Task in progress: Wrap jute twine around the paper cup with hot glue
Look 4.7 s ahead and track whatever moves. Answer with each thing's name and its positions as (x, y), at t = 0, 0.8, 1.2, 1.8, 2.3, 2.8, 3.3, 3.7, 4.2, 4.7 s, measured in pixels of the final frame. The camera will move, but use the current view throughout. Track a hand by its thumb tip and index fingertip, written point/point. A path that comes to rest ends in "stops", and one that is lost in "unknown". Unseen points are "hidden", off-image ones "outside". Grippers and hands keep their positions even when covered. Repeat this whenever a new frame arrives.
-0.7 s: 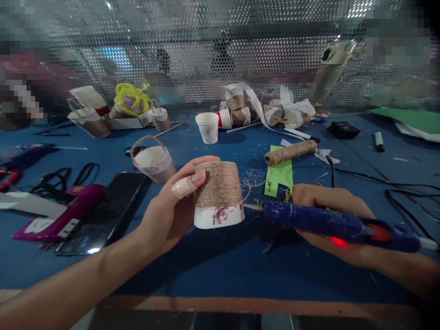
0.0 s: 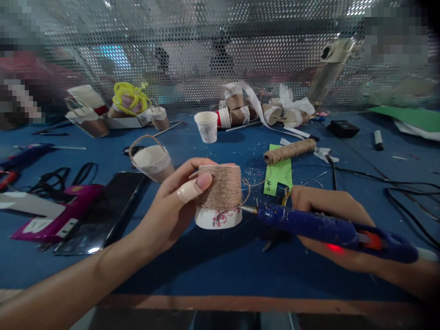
twine-wrapped paper cup: (219, 196) (220, 197) (217, 196) (222, 197) (240, 208) (235, 200) (240, 203) (244, 207) (248, 209) (249, 212)
blue hot glue gun: (331, 232) (333, 235) (331, 228) (344, 197) (309, 196) (330, 186) (327, 181) (317, 182) (316, 182) (310, 184)
left hand: (215, 175)/(215, 172) (214, 177)/(216, 172) (209, 177)/(216, 169) (209, 176)/(219, 170) (230, 192)/(235, 183) (225, 183)/(227, 177) (225, 185)/(227, 186) (225, 191)/(230, 189) (231, 201)/(232, 190) (231, 213)/(233, 197)
right hand: (290, 225)/(313, 230) (293, 229)/(317, 234) (293, 222)/(318, 229) (289, 201)/(294, 197) (270, 214)/(273, 200) (279, 211)/(297, 207) (277, 202)/(295, 203) (270, 207)/(278, 208) (272, 201)/(276, 202) (270, 210)/(274, 203)

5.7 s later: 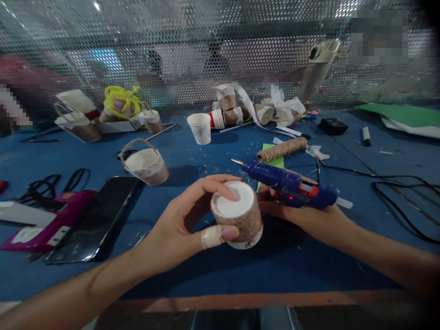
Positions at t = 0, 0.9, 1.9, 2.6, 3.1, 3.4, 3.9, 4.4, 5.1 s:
twine-wrapped paper cup: (238, 215) (234, 201) (232, 203) (224, 204) (229, 201) (217, 188) (212, 187) (211, 190) (210, 195)
blue hot glue gun: (289, 185) (293, 186) (293, 207) (292, 181) (343, 179) (312, 182) (317, 214) (319, 213) (319, 221)
jute twine spool: (282, 150) (282, 150) (282, 150) (282, 150) (267, 148) (236, 141) (218, 136) stops
left hand: (234, 232)/(234, 202) (226, 187)/(234, 184) (229, 191)/(233, 184) (220, 186)/(227, 176) (220, 187)/(229, 180) (206, 170)/(218, 170) (202, 169)/(215, 170) (204, 173)/(214, 171) (205, 182)/(211, 170)
right hand: (257, 212)/(266, 197) (257, 215)/(263, 197) (256, 226)/(262, 195) (271, 185)/(272, 184) (283, 187)/(288, 174) (281, 181)/(287, 185) (283, 216)/(300, 221) (282, 217)/(300, 226) (283, 220)/(306, 226)

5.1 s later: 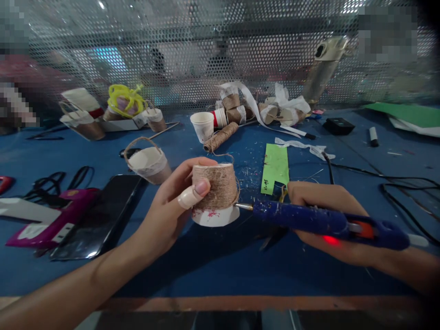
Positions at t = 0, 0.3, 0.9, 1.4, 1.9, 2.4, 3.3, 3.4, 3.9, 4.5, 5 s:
twine-wrapped paper cup: (214, 194) (216, 194) (211, 193) (218, 194) (213, 192) (214, 192) (245, 243) (247, 246) (229, 206) (228, 200) (234, 204)
blue hot glue gun: (327, 223) (327, 225) (320, 219) (325, 230) (322, 223) (325, 224) (299, 188) (294, 191) (317, 191) (337, 191) (322, 184)
left hand: (210, 181)/(215, 169) (212, 183)/(215, 169) (201, 175)/(213, 156) (217, 175)/(220, 165) (205, 167)/(217, 163) (203, 169)/(217, 164) (241, 221)/(251, 202) (245, 228)/(255, 207) (222, 186)/(228, 177) (218, 183)/(223, 173) (216, 188)/(223, 176)
right hand: (289, 221)/(312, 228) (289, 224)/(311, 229) (289, 218)/(313, 226) (288, 225)/(310, 229) (288, 221)/(312, 227) (288, 223)/(316, 229) (265, 202)/(259, 177) (265, 208)/(257, 188) (271, 222)/(270, 205) (280, 214)/(301, 216) (275, 205)/(291, 208)

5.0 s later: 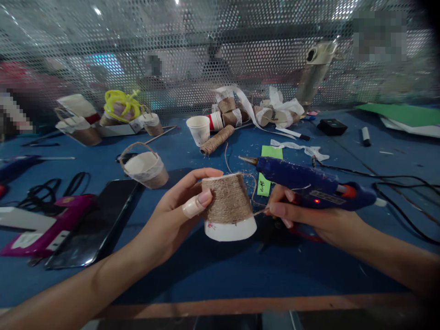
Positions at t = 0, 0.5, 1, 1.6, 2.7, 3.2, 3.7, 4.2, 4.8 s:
twine-wrapped paper cup: (228, 207) (233, 212) (237, 215) (240, 217) (226, 198) (224, 207) (228, 213) (207, 203) (218, 200)
blue hot glue gun: (313, 185) (309, 187) (304, 187) (299, 190) (300, 183) (296, 193) (300, 192) (297, 189) (304, 185)
left hand: (210, 192)/(218, 179) (214, 200)/(218, 189) (219, 207)/(221, 194) (221, 213)/(225, 196) (212, 179)/(227, 175) (220, 193)/(228, 179) (221, 199)/(227, 176) (189, 184)/(218, 172) (205, 179)/(226, 177)
right hand: (269, 207)/(285, 209) (266, 207)/(278, 210) (263, 211)/(282, 210) (258, 219)/(278, 210) (260, 206)/(265, 192) (260, 213)/(264, 201) (262, 214)/(271, 202) (267, 200)/(273, 196) unknown

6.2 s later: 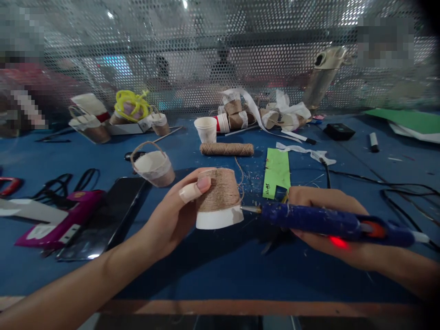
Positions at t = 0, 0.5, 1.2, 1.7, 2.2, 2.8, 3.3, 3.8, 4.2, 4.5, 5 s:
blue hot glue gun: (333, 225) (326, 223) (328, 236) (323, 225) (327, 232) (325, 224) (326, 228) (323, 221) (323, 220) (326, 221) (327, 221)
left hand: (214, 178)/(227, 174) (213, 179)/(217, 178) (215, 190)/(218, 181) (208, 182)/(212, 170) (220, 188)/(218, 177) (209, 184)/(216, 172) (207, 182)/(215, 169) (201, 177)/(213, 168) (200, 175)/(214, 167) stops
right hand: (285, 228)/(308, 235) (289, 227)/(309, 233) (291, 232)/(311, 239) (293, 226)/(312, 232) (293, 232)/(312, 238) (295, 226)/(314, 232) (295, 230)/(314, 236) (291, 226)/(312, 232) stops

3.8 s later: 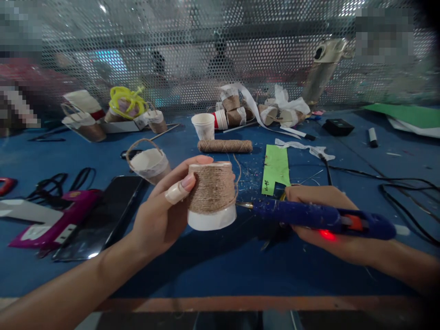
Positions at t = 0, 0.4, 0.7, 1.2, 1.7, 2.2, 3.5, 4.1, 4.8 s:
twine-wrapped paper cup: (212, 195) (212, 195) (213, 196) (212, 198) (213, 197) (218, 199) (240, 203) (227, 193) (234, 199)
blue hot glue gun: (322, 217) (322, 216) (325, 216) (326, 217) (327, 217) (328, 227) (290, 184) (317, 184) (305, 179)
left hand: (198, 174)/(210, 165) (197, 172)/(211, 164) (196, 173)/(211, 165) (195, 171)/(210, 165) (198, 175)/(213, 166) (211, 182)/(215, 171) (233, 184)/(230, 183) (221, 177)/(219, 175) (222, 186)/(220, 180)
right hand: (290, 223)/(311, 228) (290, 219)/(306, 229) (290, 219)/(304, 229) (289, 220)/(308, 230) (288, 221)/(306, 231) (289, 226)/(312, 233) (265, 200)/(269, 181) (270, 208)/(285, 202) (267, 201)/(278, 204)

